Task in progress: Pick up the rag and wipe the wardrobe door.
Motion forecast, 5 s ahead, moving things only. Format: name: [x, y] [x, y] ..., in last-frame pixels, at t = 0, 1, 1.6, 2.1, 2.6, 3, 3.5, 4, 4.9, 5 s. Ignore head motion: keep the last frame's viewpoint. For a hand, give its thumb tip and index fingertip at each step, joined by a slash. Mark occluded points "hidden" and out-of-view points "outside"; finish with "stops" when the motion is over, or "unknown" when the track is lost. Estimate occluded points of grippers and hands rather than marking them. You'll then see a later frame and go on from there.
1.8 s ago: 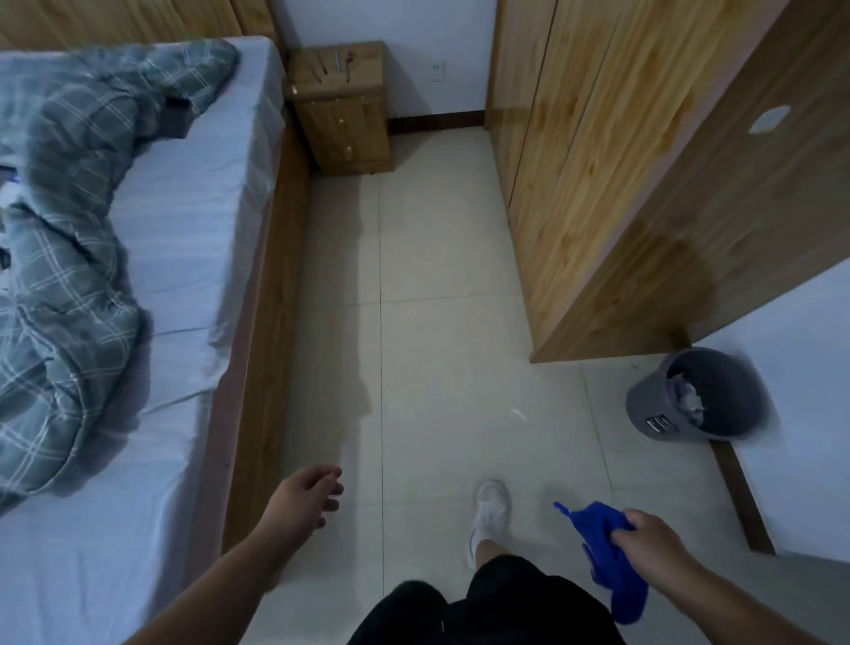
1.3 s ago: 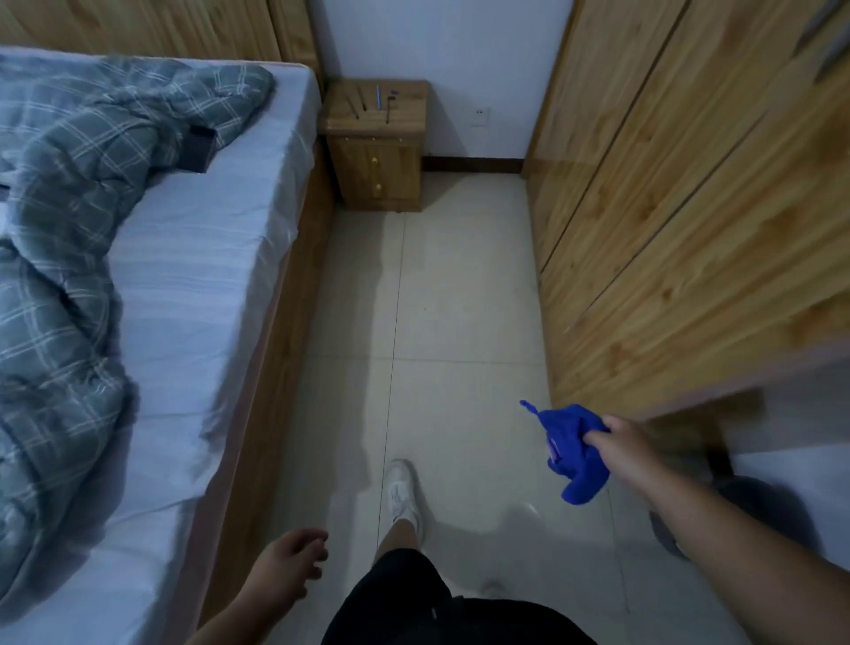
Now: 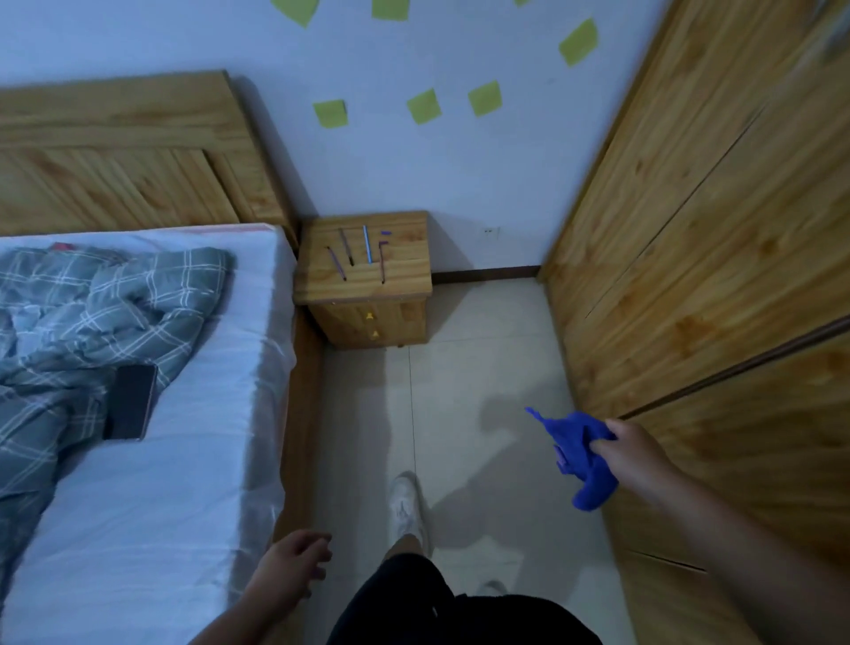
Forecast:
blue cloth rag: [582, 455] [593, 248] [619, 121] outside outside hidden outside hidden hidden hidden
left hand: [318, 550]/[327, 547] [407, 253]/[412, 257] [567, 130]/[569, 139] [666, 60]/[674, 72] outside outside outside outside outside outside
right hand: [598, 453]/[586, 448] [598, 245]/[591, 245] [632, 120]/[633, 108] unknown

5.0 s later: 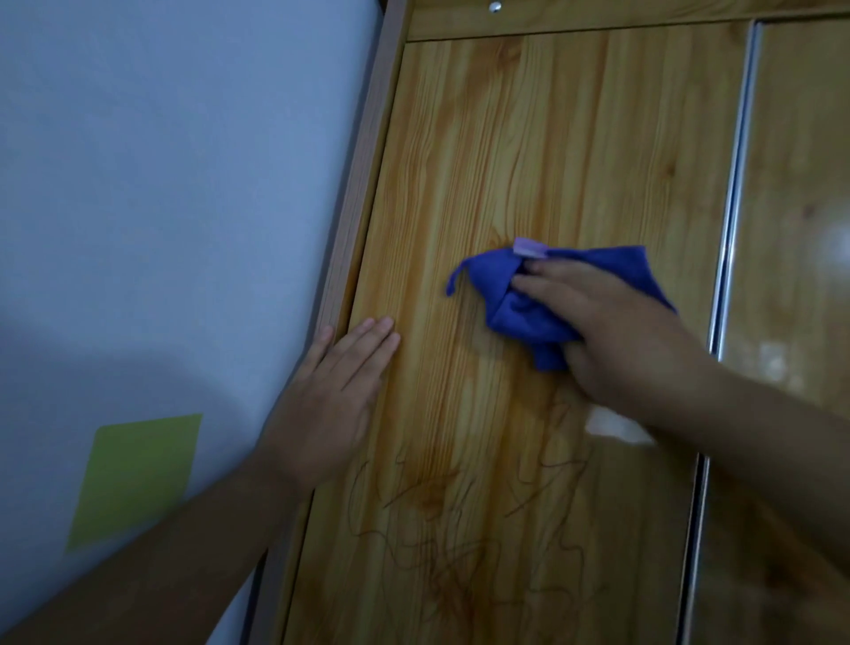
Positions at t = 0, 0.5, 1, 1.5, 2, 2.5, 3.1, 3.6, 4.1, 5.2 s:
blue cloth rag: [558, 293] [462, 406] [400, 575] [403, 386] outside [578, 368] [518, 600] [577, 446] [565, 471] [462, 502]
left hand: [365, 377]/[389, 330] [354, 387]/[379, 340] [313, 564]/[311, 497] [300, 575]/[308, 492] [331, 579]/[307, 498] [415, 550]/[413, 479] [419, 525]/[420, 460] [424, 524]/[419, 458] [424, 523]/[419, 457] outside/[340, 611]
right hand: [567, 339]/[518, 276] [454, 454]/[414, 391] outside/[327, 587] [391, 421]/[354, 367] outside [581, 417]/[541, 352] outside/[461, 578] [599, 500]/[538, 426] [574, 527]/[526, 446] [476, 545]/[430, 479]

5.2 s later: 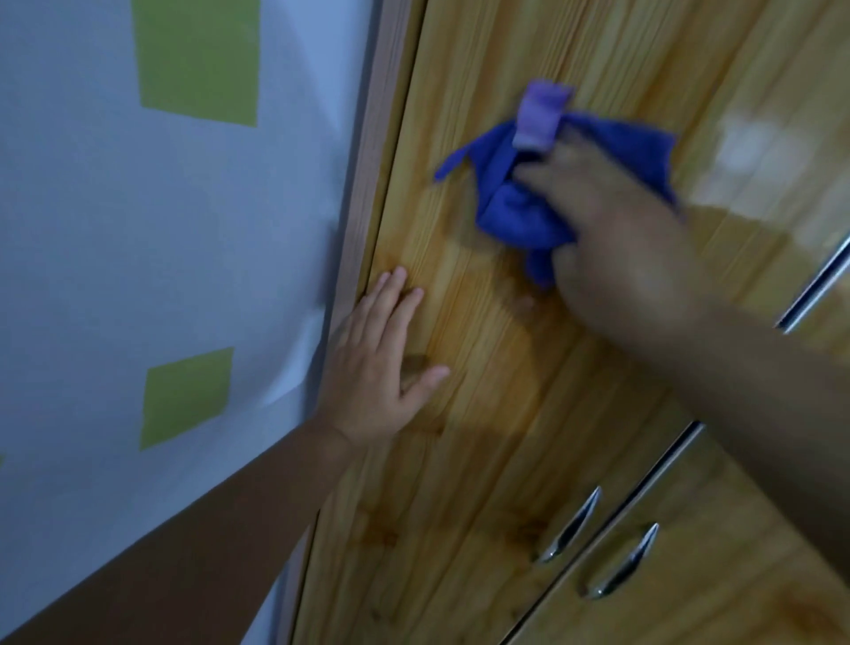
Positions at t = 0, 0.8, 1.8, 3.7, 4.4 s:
blue cloth rag: [564, 180] [635, 400] outside outside outside
left hand: [446, 357]/[414, 286] [506, 383]/[505, 323] outside outside outside
right hand: [569, 228]/[531, 150] [641, 435]/[590, 382] unknown

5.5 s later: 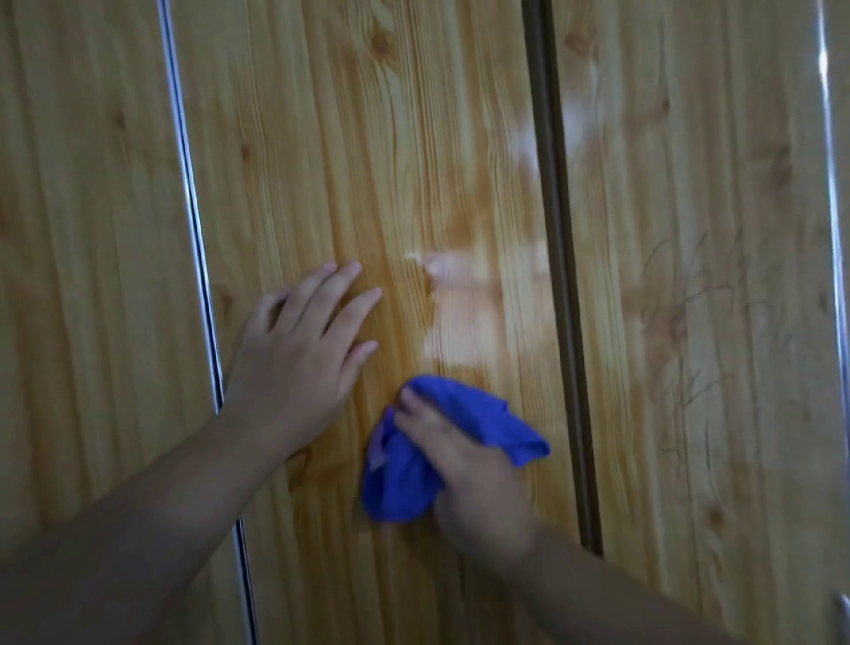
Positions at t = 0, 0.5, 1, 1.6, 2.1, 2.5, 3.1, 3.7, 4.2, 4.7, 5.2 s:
blue cloth rag: [436, 442] [388, 607] [370, 385] outside outside outside outside [682, 234] [612, 389] [755, 214] [613, 426]
left hand: [362, 337]/[360, 284] [364, 338]/[365, 287] [244, 568]/[237, 503] [240, 587]/[229, 523] [253, 599]/[257, 536] [486, 628]/[498, 598] [712, 398]/[684, 383] [608, 272]/[600, 225] [594, 263]/[599, 224] stops
right hand: [435, 457]/[397, 404] outside/[312, 644] [355, 391]/[322, 357] outside outside/[496, 629] outside [835, 394]/[837, 359] [715, 240]/[695, 197] [622, 402]/[599, 369] [757, 223]/[747, 179] [612, 460]/[577, 411]

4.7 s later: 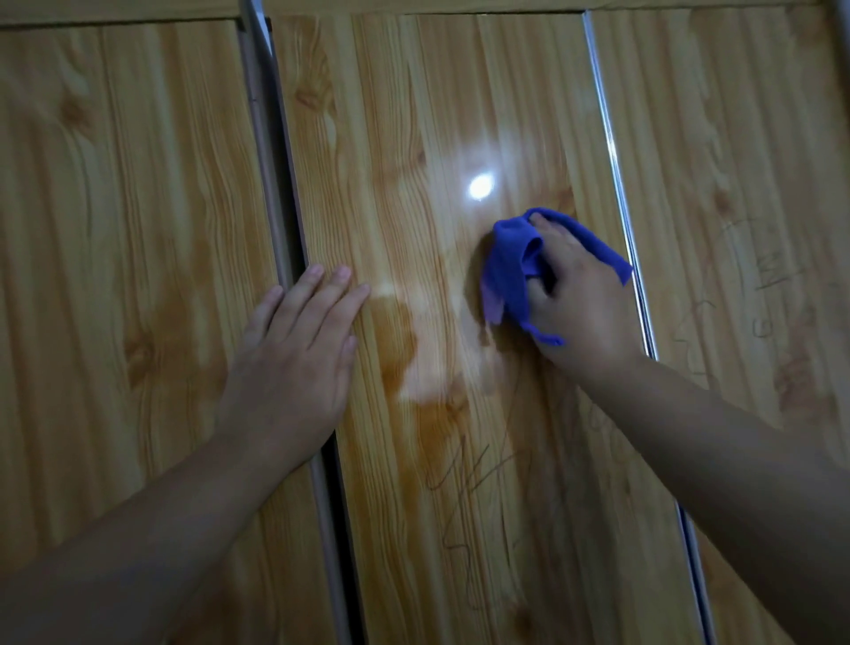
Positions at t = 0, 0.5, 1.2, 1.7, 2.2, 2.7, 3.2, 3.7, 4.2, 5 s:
blue cloth rag: [534, 266] [377, 526] [583, 293] [434, 565] [563, 415] [490, 533] [503, 571] [584, 404] outside [623, 405]
left hand: [344, 332]/[352, 282] [345, 332]/[350, 286] [347, 335]/[349, 289] [348, 334]/[349, 288] [396, 397]/[398, 344] [412, 462]/[418, 411] [411, 467]/[418, 411] [412, 466]/[416, 409] [411, 465]/[417, 411] [515, 480]/[520, 427]
right hand: [535, 276]/[522, 228] [364, 573]/[332, 511] [589, 313]/[558, 261] [420, 605]/[388, 560] [561, 418]/[542, 379] [495, 534]/[463, 497] [494, 583]/[480, 550] [567, 405]/[555, 377] outside [609, 412]/[602, 386]

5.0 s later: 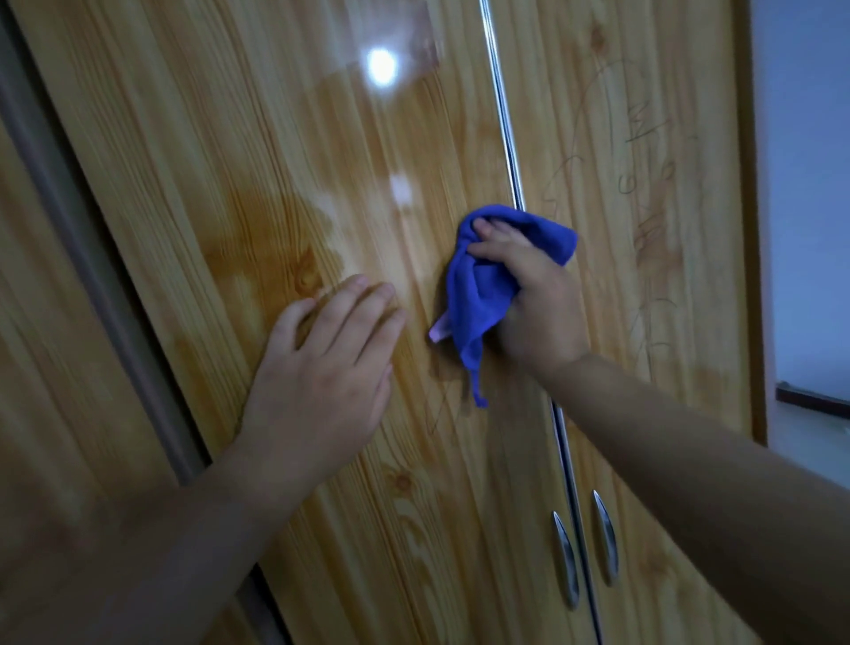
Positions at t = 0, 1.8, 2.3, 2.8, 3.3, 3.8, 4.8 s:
blue cloth rag: [494, 273] [418, 625] [509, 408] [589, 216] [661, 45] [586, 206] [579, 100]
left hand: [382, 356]/[387, 304] [336, 480]/[357, 464] unknown
right hand: [481, 281]/[474, 255] [431, 591]/[403, 557] unknown

